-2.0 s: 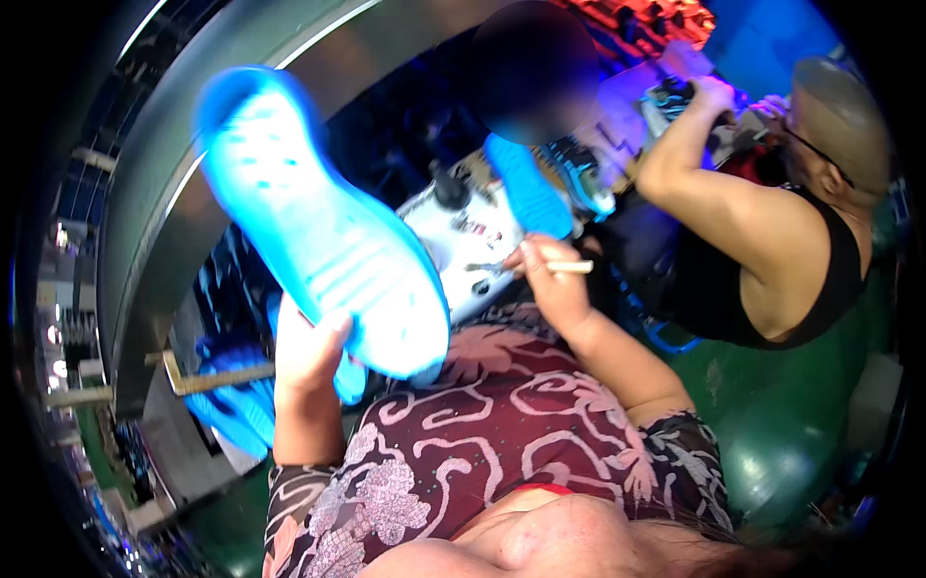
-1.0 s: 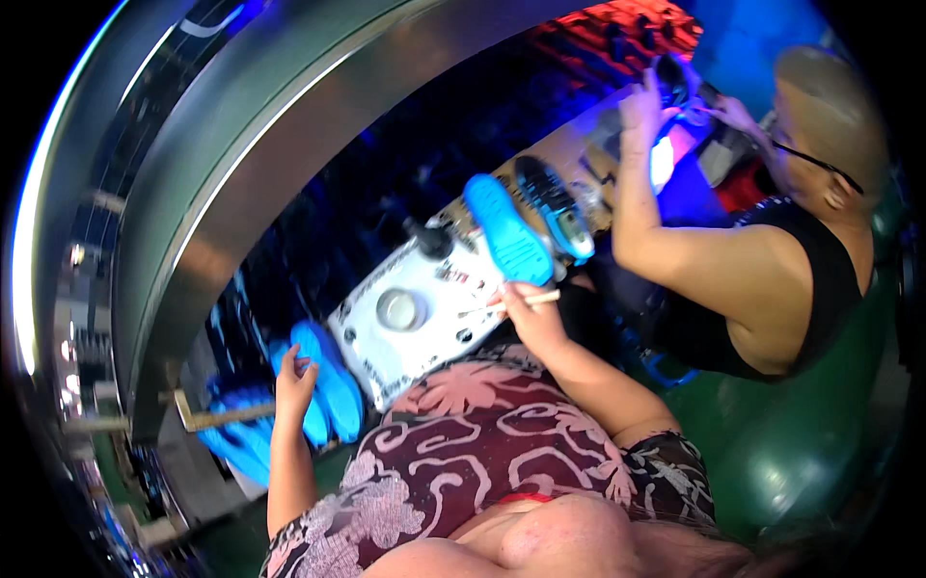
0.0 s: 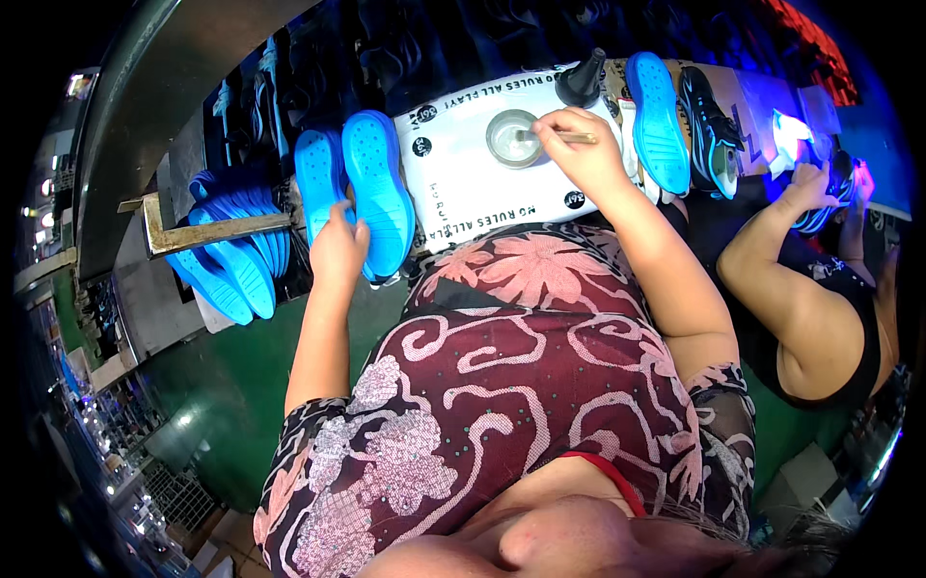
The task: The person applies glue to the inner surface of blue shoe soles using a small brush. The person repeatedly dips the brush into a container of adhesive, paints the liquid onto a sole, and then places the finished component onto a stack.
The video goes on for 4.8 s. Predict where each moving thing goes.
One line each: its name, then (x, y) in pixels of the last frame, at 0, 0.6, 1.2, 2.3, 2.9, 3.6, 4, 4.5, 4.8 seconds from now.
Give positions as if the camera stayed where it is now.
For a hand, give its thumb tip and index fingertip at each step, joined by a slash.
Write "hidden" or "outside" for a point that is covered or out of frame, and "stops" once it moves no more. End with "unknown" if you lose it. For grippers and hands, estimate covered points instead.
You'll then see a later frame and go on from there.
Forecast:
small wooden-handled brush: (558, 137) (592, 137) (629, 218) (620, 211) (605, 232) (617, 219) (651, 222) (688, 225) (661, 214)
blue shoe sole: (378, 194) (390, 194) (432, 99) (437, 98) (456, 134) (453, 123) (434, 89) (838, 180) hidden
left hand: (359, 224)/(345, 210) (364, 222)/(368, 216) (477, 187)/(438, 142) (491, 180)/(457, 138) (505, 185)/(499, 160) (506, 178)/(497, 148) (499, 178)/(484, 139) (772, 183)/(744, 124) unknown
right hand: (541, 129)/(542, 128) (582, 114)/(567, 127) (636, 194)/(605, 205) (605, 195)/(602, 201) (589, 223)/(595, 222) (601, 207)/(595, 209) (646, 199)/(628, 206) (680, 200)/(656, 202) (670, 193)/(645, 198)

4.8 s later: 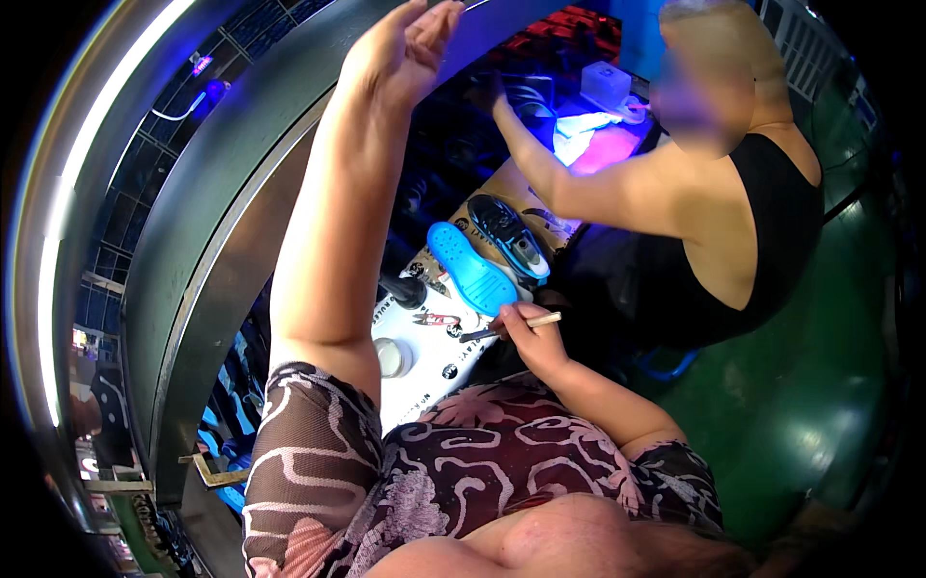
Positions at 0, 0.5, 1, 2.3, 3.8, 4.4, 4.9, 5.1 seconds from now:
small wooden-handled brush: (512, 327) (480, 332) (457, 346) (472, 324) (470, 337) (458, 348) (427, 355) (424, 361)
blue shoe sole: (324, 443) (324, 443) (295, 446) (311, 427) (267, 451) (288, 345) (307, 350) (310, 351)
left hand: (405, 11)/(428, 14) (298, 445)/(290, 444) (319, 484)/(313, 488) (314, 493)/(304, 492) (319, 493)/(309, 488) (366, 382)/(343, 367) (374, 387)/(358, 374) (376, 389)/(362, 377)
right hand: (502, 309)/(496, 326) (467, 318)/(461, 336) (441, 330)/(439, 351) (451, 317)/(458, 335) (454, 320)/(451, 343) (446, 327)/(445, 346) (407, 346)/(419, 355) (405, 352)/(415, 360)

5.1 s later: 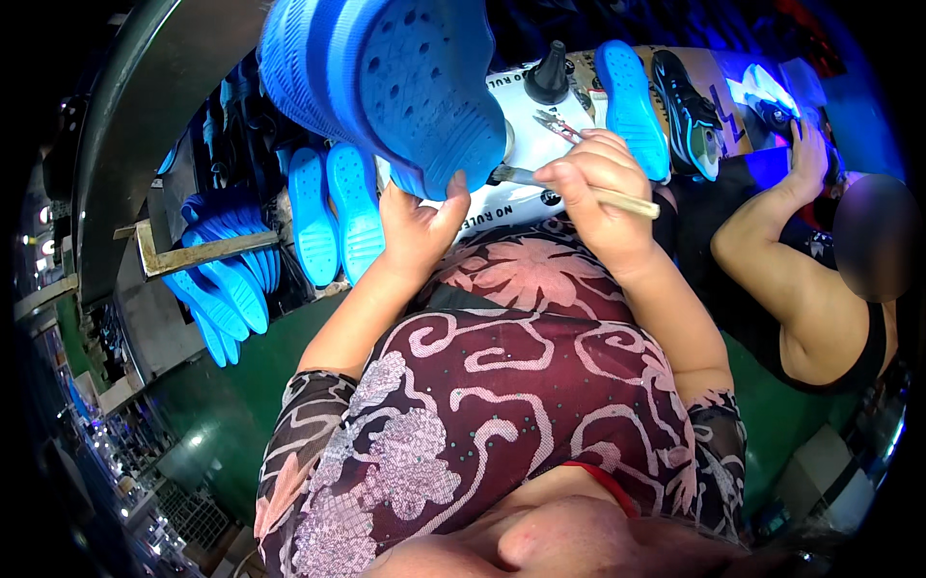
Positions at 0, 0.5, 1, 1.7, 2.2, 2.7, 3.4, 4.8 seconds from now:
small wooden-handled brush: (574, 188) (570, 202) (598, 209) (605, 205) (664, 207) (685, 223) (687, 226) (542, 132)
blue shoe sole: (402, 94) (379, 85) (383, 87) (388, 98) (643, 38) hidden hidden hidden
left hand: (459, 179)/(449, 157) (455, 179)/(446, 157) (459, 178)/(451, 158) (460, 172)/(452, 147) (575, 180)/(569, 71) unknown
right hand: (560, 164)/(555, 176) (548, 188)/(558, 190) (573, 190)/(576, 199) (594, 182)/(585, 193) (660, 178)/(636, 191) (691, 198)/(669, 204) (651, 187)/(625, 198) (536, 109)/(523, 124)

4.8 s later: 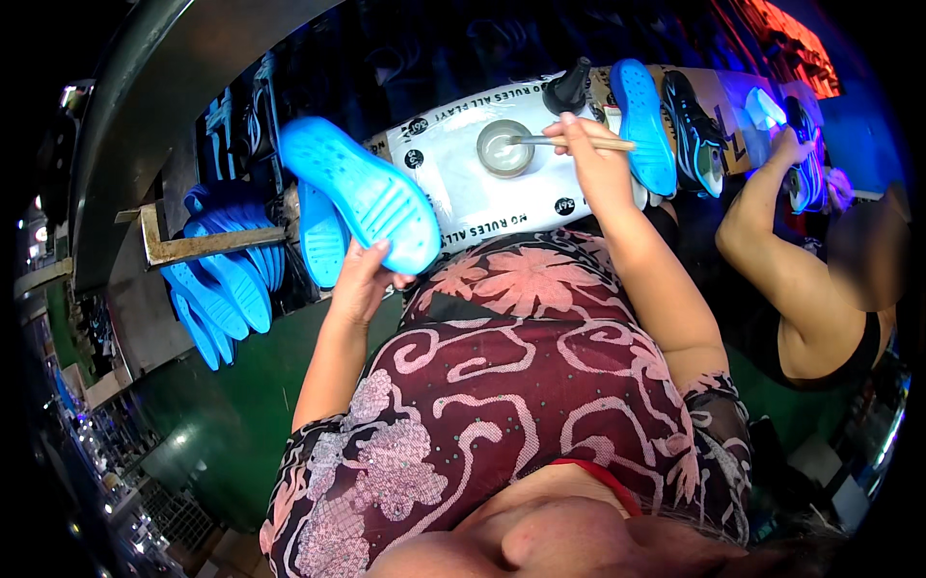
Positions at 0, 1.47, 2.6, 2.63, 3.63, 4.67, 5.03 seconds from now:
small wooden-handled brush: (567, 142) (581, 228) (670, 216) (664, 212) (650, 215) (642, 213) (615, 258)
blue shoe sole: (365, 195) (427, 143) (311, 36) (348, 26) hidden hidden hidden
blue shoe sole: (321, 234) (321, 234) (321, 234) (321, 234) (321, 234) (308, 222) (374, 118)
left hand: (387, 236)/(387, 222) (483, 200)/(481, 178) (458, 168)/(427, 91) (472, 180)/(440, 91) (329, 173)/(324, 140) (381, 266)/(378, 253) (445, 220)/(420, 187)
right hand: (564, 120)/(548, 133) (559, 219)/(569, 219) (654, 184)/(634, 197) (656, 185)/(634, 197) (651, 192)/(625, 203) (657, 181)/(618, 202) (607, 236)/(587, 245)

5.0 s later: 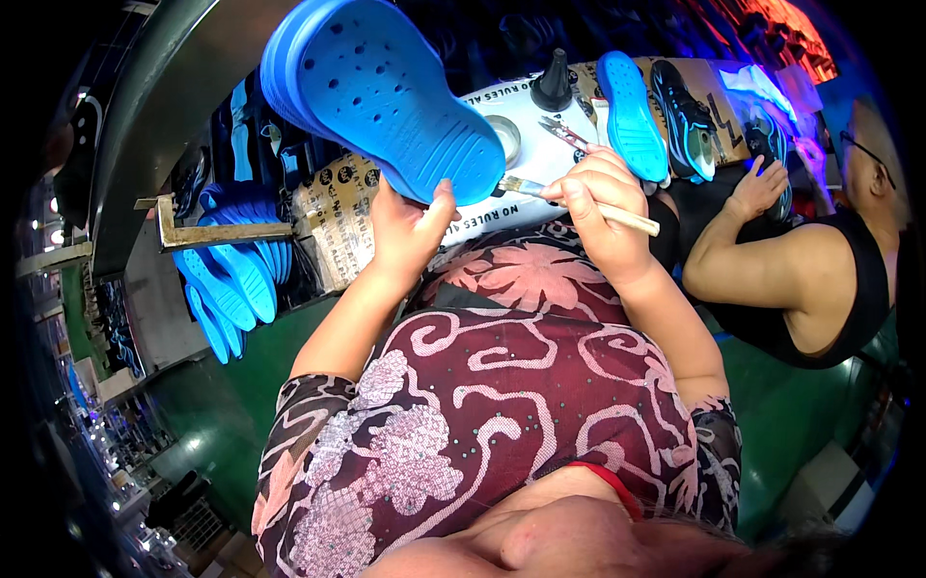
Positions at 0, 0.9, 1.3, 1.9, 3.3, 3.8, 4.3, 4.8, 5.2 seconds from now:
small wooden-handled brush: (579, 202) (572, 210) (566, 212) (594, 212) (632, 210) (569, 176) (505, 169) (281, 214) (277, 239)
blue shoe sole: (391, 107) (400, 117) (385, 117) (403, 124) hidden hidden hidden hidden hidden
stack of blue shoe soles: (249, 266) (249, 266) (249, 266) (249, 266) (249, 266) (249, 266) (249, 266) (249, 266) (220, 258)
stack of blue shoe soles: (217, 286) (217, 286) (217, 286) (217, 286) (217, 286) (217, 286) (217, 286) (217, 286) (182, 292)
left hand: (446, 185)/(427, 162) (448, 187)/(427, 157) (449, 188)/(431, 162) (452, 183)/(452, 153) (340, 220)/(351, 225) (257, 302)/(279, 306) (240, 295)/(274, 278) (210, 322)/(212, 323) (191, 290)/(212, 270)
right hand: (567, 182)/(557, 195) (550, 194)/(555, 200) (547, 199)/(551, 205) (578, 189)/(575, 199) (629, 185)/(608, 198) (577, 146)/(559, 168) (497, 141)/(492, 164) (281, 227)/(275, 216) (255, 265)/(280, 244)

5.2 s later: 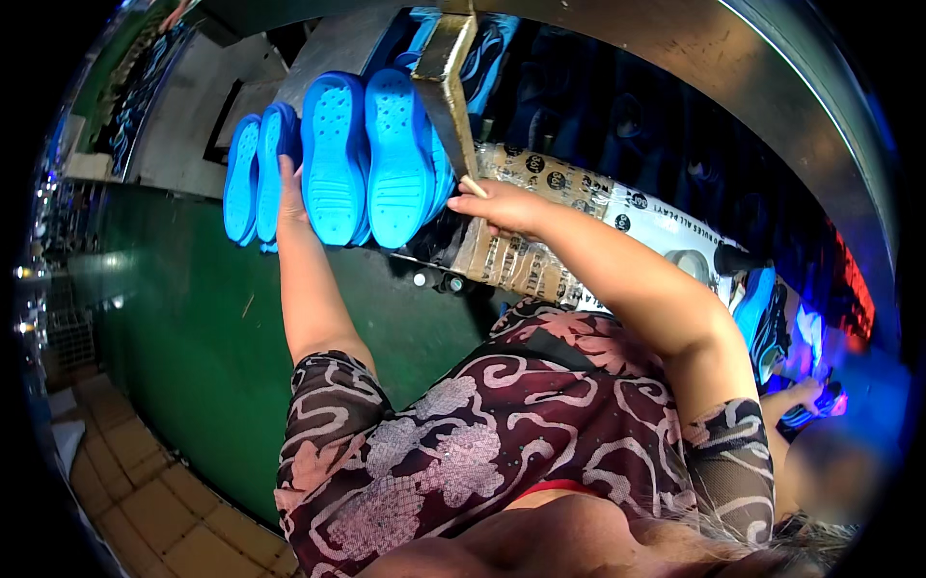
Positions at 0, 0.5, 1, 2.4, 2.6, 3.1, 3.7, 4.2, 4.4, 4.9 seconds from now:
small wooden-handled brush: (480, 197) (469, 222) (540, 260) (529, 238) (513, 248) (509, 243) (582, 248) (624, 267) (626, 275) (626, 262)
stack of blue shoe soles: (401, 159) (398, 166) (438, 237) (501, 259) (486, 267) (476, 266) (559, 254) (594, 239) (598, 233) (593, 215)
stack of blue shoe soles: (334, 159) (331, 166) (376, 294) hidden hidden hidden (483, 269) (511, 243) (505, 227) (500, 189)
left hand: (293, 153)/(327, 149) (322, 133)/(352, 130) (358, 292)/(372, 276) unknown
right hand: (448, 204)/(461, 197) (428, 195)/(444, 201) (494, 270)/(493, 260) (517, 276)/(498, 228) (508, 292)/(491, 232) (502, 282)/(490, 221) (564, 278)/(551, 234) (599, 265)/(595, 219) (600, 261)/(596, 219) (595, 244)/(603, 208)

